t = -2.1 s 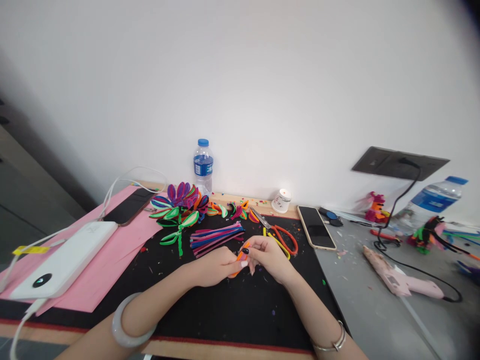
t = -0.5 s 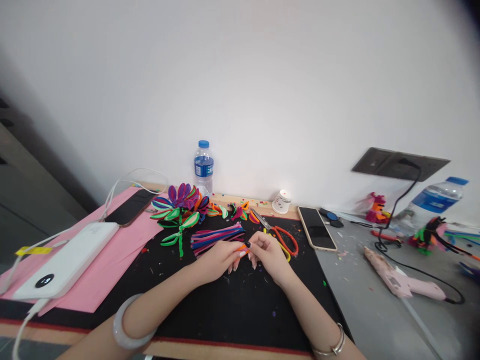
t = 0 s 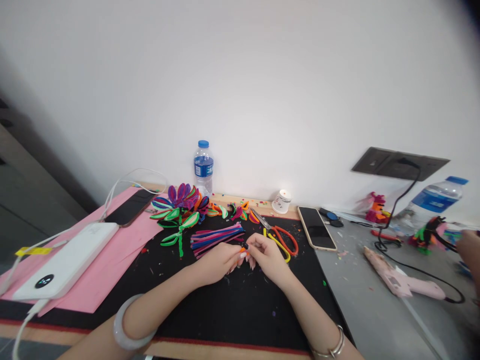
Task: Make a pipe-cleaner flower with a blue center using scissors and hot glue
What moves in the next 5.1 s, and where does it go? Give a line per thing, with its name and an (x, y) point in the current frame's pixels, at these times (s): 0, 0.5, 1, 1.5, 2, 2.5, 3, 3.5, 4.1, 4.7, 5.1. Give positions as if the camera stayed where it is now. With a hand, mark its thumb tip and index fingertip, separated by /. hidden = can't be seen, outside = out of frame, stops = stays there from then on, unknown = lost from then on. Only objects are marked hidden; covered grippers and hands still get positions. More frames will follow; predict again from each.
orange and purple pipe-cleaner petal: (244, 252) (244, 252) (244, 253) (243, 254) (243, 254) (243, 257) (244, 257) (244, 256) (244, 255) (242, 256) (233, 265)
right hand: (247, 246)/(248, 251) (248, 246)/(250, 253) (250, 247)/(251, 254) (251, 246)/(252, 254) (248, 245)/(249, 258) stops

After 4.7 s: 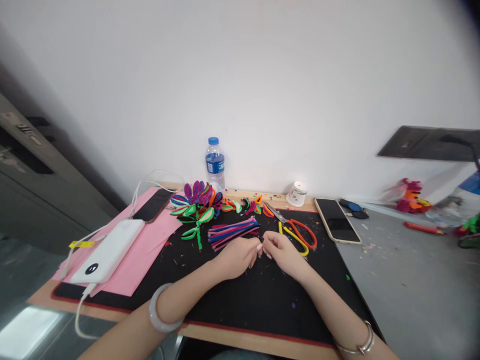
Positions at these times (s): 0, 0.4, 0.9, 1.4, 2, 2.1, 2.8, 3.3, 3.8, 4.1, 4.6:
orange and purple pipe-cleaner petal: (259, 249) (250, 257) (257, 249) (258, 248) (258, 255) (262, 246) (262, 245) (258, 249) (258, 236) (254, 230) (248, 234)
left hand: (259, 246)/(259, 259) (263, 244)/(259, 256) (259, 245)/(258, 257) (261, 246)/(259, 260) (265, 244)/(264, 258) (265, 244)/(266, 256) (260, 245)/(260, 253) (263, 241)/(264, 253) (260, 238)/(262, 246) (257, 232)/(258, 237) (253, 225)/(252, 233)
right hand: (262, 240)/(266, 252) (264, 240)/(269, 252) (264, 238)/(267, 251) (263, 238)/(267, 251) (267, 238)/(270, 252) (268, 235)/(271, 250) (266, 236)/(273, 249) (268, 232)/(270, 250) (277, 229)/(275, 232) (292, 235)/(288, 222) (293, 237)/(297, 234)

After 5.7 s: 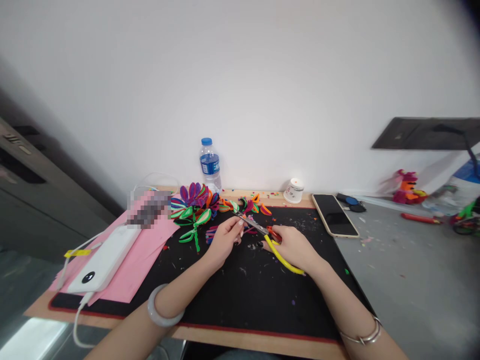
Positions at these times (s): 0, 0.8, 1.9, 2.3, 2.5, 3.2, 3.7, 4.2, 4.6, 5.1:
orange and purple pipe-cleaner petal: (240, 225) (234, 234) (236, 223) (238, 224) (239, 221) (238, 230) (240, 226) (239, 217) (238, 216) (239, 221)
left hand: (244, 221)/(246, 228) (239, 233)/(234, 239) (238, 223)/(243, 229) (243, 221)/(244, 230) (243, 223)/(246, 225) (243, 227)/(244, 233) (243, 224)/(245, 229) (241, 219)/(247, 219) (240, 218)/(245, 221) (241, 219)/(244, 229)

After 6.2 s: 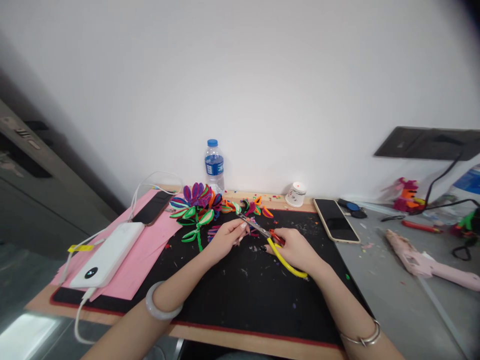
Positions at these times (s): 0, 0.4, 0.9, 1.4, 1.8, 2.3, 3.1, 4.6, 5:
orange and purple pipe-cleaner petal: (243, 226) (244, 227) (245, 223) (249, 231) (254, 237) (256, 241) (259, 240) (263, 244) (264, 244)
scissors with red and yellow handles: (272, 238) (274, 240) (286, 223) (287, 227) (293, 230) stops
left hand: (246, 223)/(249, 234) (248, 225)/(249, 235) (245, 221)/(250, 229) (250, 225)/(251, 229) (258, 236)/(254, 238) (260, 242)/(259, 246) (261, 241)/(256, 245) (265, 253)/(259, 254) (264, 251)/(260, 255)
right hand: (267, 247)/(279, 249) (269, 246)/(281, 251) (283, 228)/(289, 232) (281, 226)/(280, 223) (266, 237)/(267, 247) (266, 239)/(263, 246) (267, 236)/(267, 241) (268, 233)/(272, 241) (269, 234)/(274, 241)

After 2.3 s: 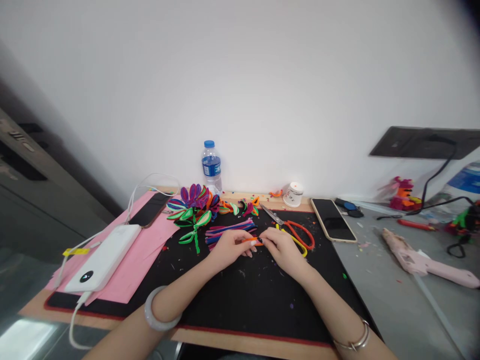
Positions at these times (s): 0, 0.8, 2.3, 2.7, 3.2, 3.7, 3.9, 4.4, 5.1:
orange and purple pipe-cleaner petal: (253, 242) (257, 241) (261, 245) (261, 244) (261, 242) (260, 243) (260, 245) (261, 250) (257, 239)
left hand: (258, 243)/(257, 247) (259, 241)/(254, 246) (262, 253)/(257, 254) (261, 252)/(258, 255) (263, 253)/(260, 254) (261, 255)/(255, 259) (259, 255)/(253, 260) (257, 253)/(255, 259) (259, 251)/(253, 257)
right hand: (263, 239)/(261, 246) (264, 236)/(264, 242) (266, 234)/(270, 241) (266, 234)/(271, 241) (266, 232)/(269, 241) (265, 234)/(265, 245) (263, 235)/(265, 247) (262, 239)/(271, 250) (260, 237)/(264, 250)

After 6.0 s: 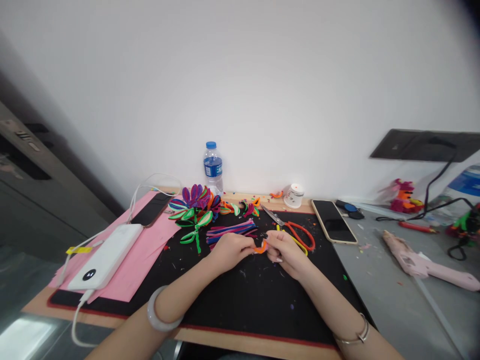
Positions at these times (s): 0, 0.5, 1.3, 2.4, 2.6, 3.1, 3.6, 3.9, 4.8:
orange and purple pipe-cleaner petal: (261, 248) (257, 240) (254, 241) (258, 213) stops
left hand: (256, 251)/(254, 254) (251, 240)/(257, 236) (247, 236)/(252, 231) (240, 233)/(248, 227) (240, 234)/(248, 231) (243, 231)/(251, 229) (240, 235)/(248, 228) (238, 236)/(243, 233) (249, 238)/(255, 237)
right hand: (265, 235)/(274, 247) (264, 236)/(266, 243) (263, 242)/(263, 240) (273, 232)/(268, 219) (273, 232)/(268, 222) (273, 233)/(267, 223) (273, 233)/(266, 226) (273, 233)/(266, 227) (269, 233)/(262, 232)

